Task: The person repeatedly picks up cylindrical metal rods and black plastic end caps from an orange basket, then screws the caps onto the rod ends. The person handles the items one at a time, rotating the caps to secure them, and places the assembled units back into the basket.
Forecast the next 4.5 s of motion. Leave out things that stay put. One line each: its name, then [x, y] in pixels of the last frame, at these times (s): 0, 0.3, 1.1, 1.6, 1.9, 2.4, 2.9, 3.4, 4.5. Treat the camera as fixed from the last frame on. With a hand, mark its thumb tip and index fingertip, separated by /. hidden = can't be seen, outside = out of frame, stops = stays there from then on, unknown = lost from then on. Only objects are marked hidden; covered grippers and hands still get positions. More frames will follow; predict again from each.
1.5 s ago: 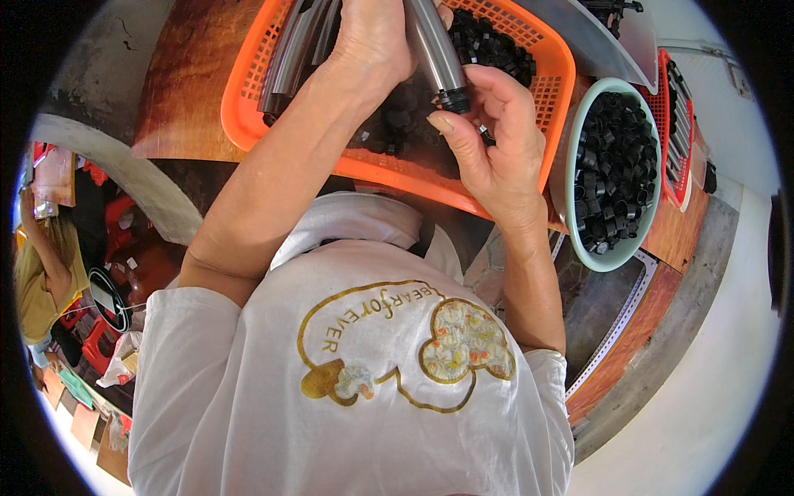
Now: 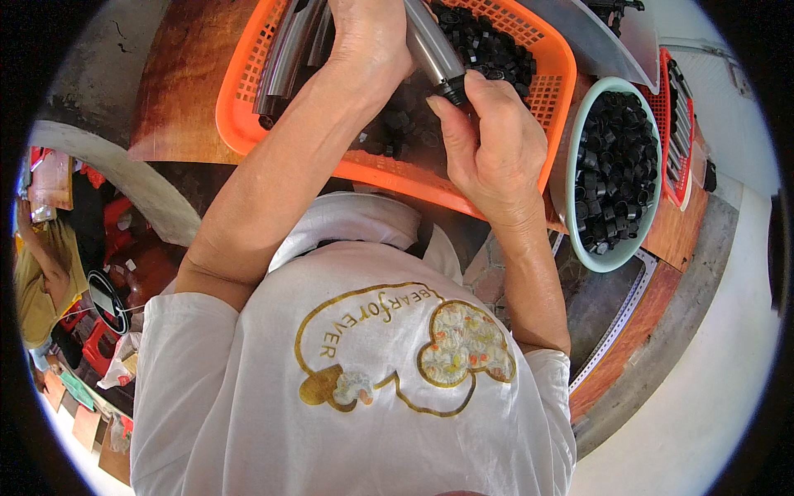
steel tube with side hole: [416, 19] [416, 18] [415, 23] [416, 22] [400, 12] [419, 10] [426, 15] [432, 30] [446, 35]
black plastic end cap: [455, 89] [457, 91] [458, 86] [459, 86] [448, 106] [460, 97] [472, 88] [443, 101] [447, 105]
right hand: [427, 102]/[465, 73] [428, 105]/[463, 74] [425, 103]/[463, 71] [423, 102]/[469, 72] [414, 124]/[446, 89] [433, 127]/[431, 112] [437, 107]/[479, 67] [413, 128]/[459, 40] [413, 123]/[455, 41]

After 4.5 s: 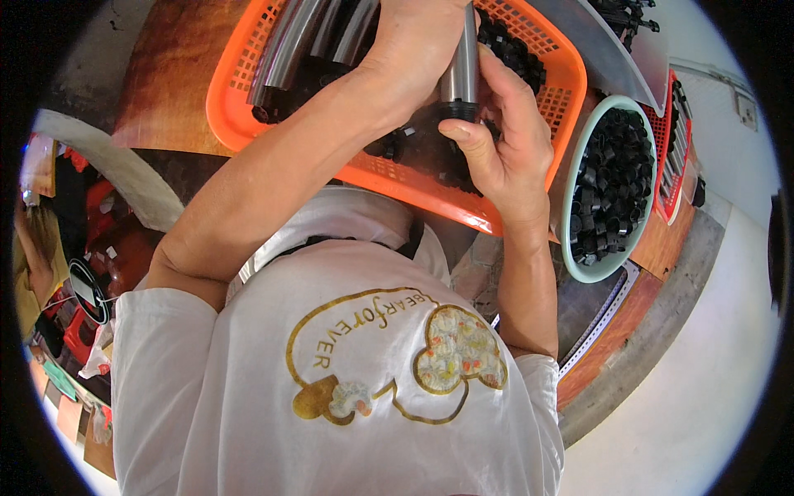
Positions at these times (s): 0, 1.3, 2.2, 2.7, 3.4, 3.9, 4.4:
steel tube with side hole: [464, 37] [469, 8] [498, 12] [500, 9] [526, 13] [526, 18] [525, 43]
black plastic end cap: [459, 113] [513, 89] [556, 85] [590, 96] [606, 130] [586, 137] [591, 135]
left hand: outside outside outside outside/[532, 29] [554, 51]/[577, 43] [532, 57]/[587, 44] outside/[554, 61]
right hand: [421, 128]/[476, 46] [500, 99]/[526, 72] [564, 92]/[559, 71] [622, 96]/[604, 67] [584, 128]/[611, 111] [545, 127]/[594, 131] [559, 131]/[589, 123]

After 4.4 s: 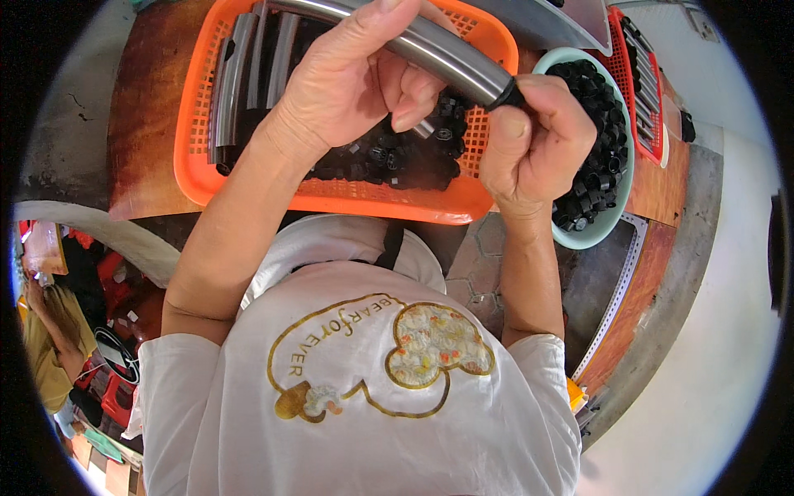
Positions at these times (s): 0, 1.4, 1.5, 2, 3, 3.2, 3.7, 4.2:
steel tube with side hole: [409, 35] [412, 15] [412, 16] [391, 21] [397, 21] [397, 20] [398, 15] [400, 11]
black plastic end cap: [509, 97] [489, 45] [492, 45] [494, 68] [492, 75] [491, 73] [475, 56] [478, 52]
left hand: outside/[447, 39] outside/[436, 1] outside/[446, 7] [396, 3]/[457, 29] [398, 2]/[461, 32] [390, 2]/[456, 30] outside/[444, 20] outside/[443, 15]
right hand: [473, 104]/[504, 85] [503, 33]/[497, 41] [511, 30]/[500, 40] [536, 48]/[539, 35] [504, 59]/[527, 38] [513, 56]/[532, 34] [477, 50]/[506, 28] [447, 71]/[500, 41]

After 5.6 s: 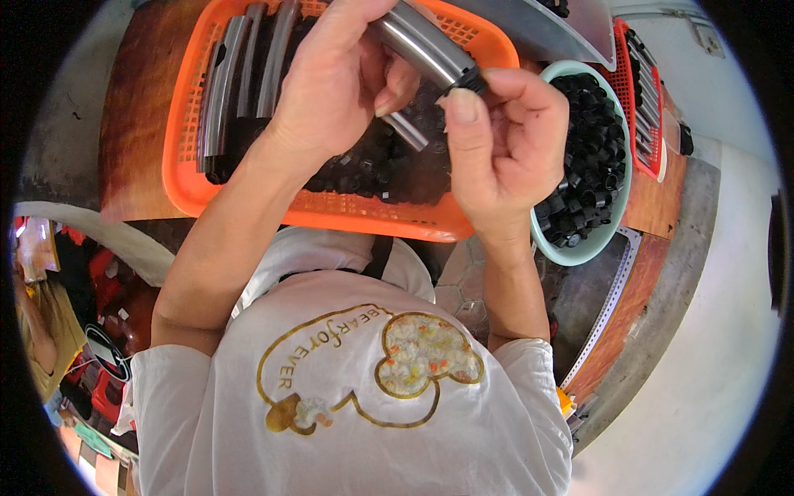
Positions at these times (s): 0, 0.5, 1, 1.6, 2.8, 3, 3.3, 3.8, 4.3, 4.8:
steel tube with side hole: [403, 27] [358, 38] [359, 46] [355, 45] [350, 44] [344, 38] [360, 29] [364, 28] [369, 28] [380, 30]
black plastic end cap: [469, 84] [388, 97] [380, 101] [375, 102] [385, 115] [385, 105] [400, 95] [411, 94] [420, 90] [436, 87]
left hand: outside/[415, 27] outside/[368, 14] outside/[369, 13] outside/[357, 11] outside/[361, 16] outside/[351, 13] outside/[350, 1] outside/[363, 8] outside/[376, 18] outside/[378, 22]
right hand: [433, 102]/[489, 72] [348, 119]/[427, 83] [341, 112]/[384, 116] [334, 118]/[387, 142] [368, 115]/[387, 132] [337, 142]/[405, 95] [335, 122]/[416, 68] [340, 117]/[426, 71] [347, 116]/[426, 66] [373, 105]/[447, 69]

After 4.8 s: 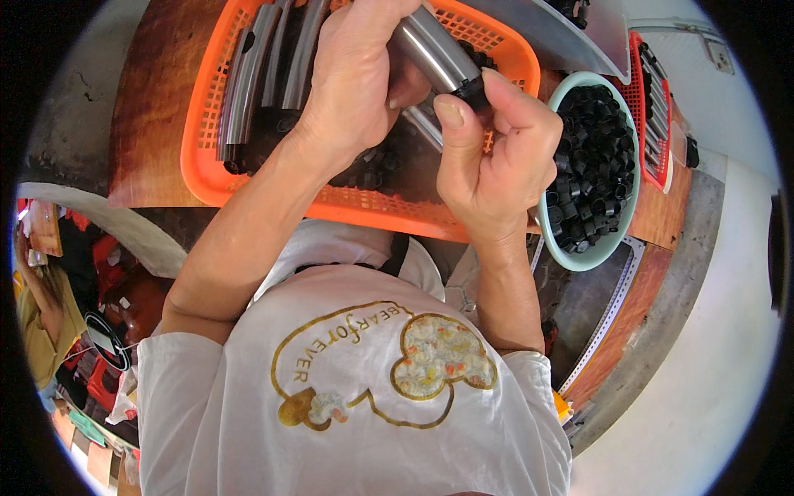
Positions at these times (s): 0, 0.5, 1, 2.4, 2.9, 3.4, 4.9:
steel tube with side hole: [418, 31] [415, 37] [419, 39] [430, 58] [433, 47] [398, 36] [391, 18]
black plastic end cap: [471, 92] [476, 105] [472, 109] [448, 133] [437, 117] [422, 104] [387, 132]
left hand: outside/[416, 22] outside/[421, 37] outside/[427, 35] [428, 10]/[430, 58] outside/[448, 37] outside outside
right hand: [408, 103]/[483, 75] [413, 114]/[486, 85] [404, 121]/[474, 90] [409, 168]/[463, 42] [399, 129]/[488, 45] [382, 129]/[444, 96] [365, 144]/[411, 105]

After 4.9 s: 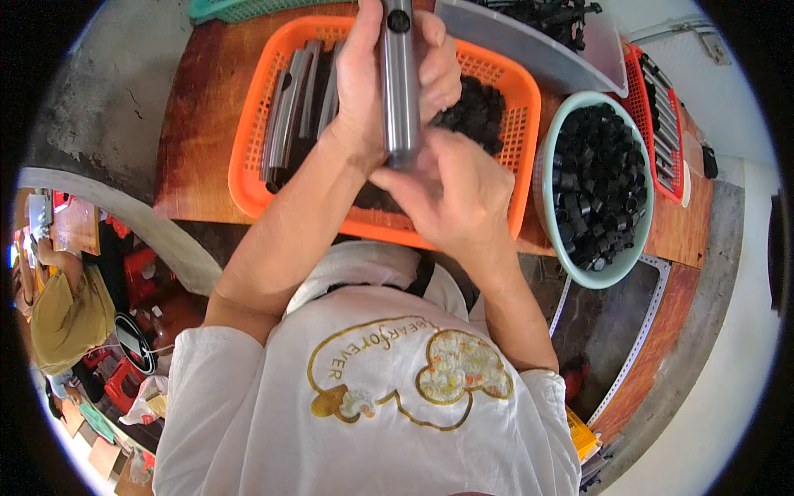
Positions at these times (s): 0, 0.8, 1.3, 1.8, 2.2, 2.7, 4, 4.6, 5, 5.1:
steel tube with side hole: [398, 62] [411, 73] [409, 72] [394, 65] [390, 55] [385, 56] [417, 67] [424, 74] stops
black plastic end cap: [402, 159] [434, 133] [436, 134] [439, 141] [436, 135] [427, 134] [435, 122] stops
left hand: outside/[433, 26] outside/[394, 29] [369, 1]/[391, 33] [334, 4]/[396, 35] [325, 8]/[401, 35] [329, 6]/[387, 36] [394, 10]/[410, 33] [411, 24]/[418, 48] [415, 27]/[424, 56] [412, 25]/[424, 55]
right hand: [385, 170]/[420, 135] [407, 141]/[451, 159] [407, 144]/[448, 156] [412, 149]/[447, 142] [402, 146]/[445, 146] [395, 145]/[443, 156] [412, 147]/[448, 63] [412, 146]/[438, 79] [406, 142]/[436, 85] [404, 140]/[435, 81]

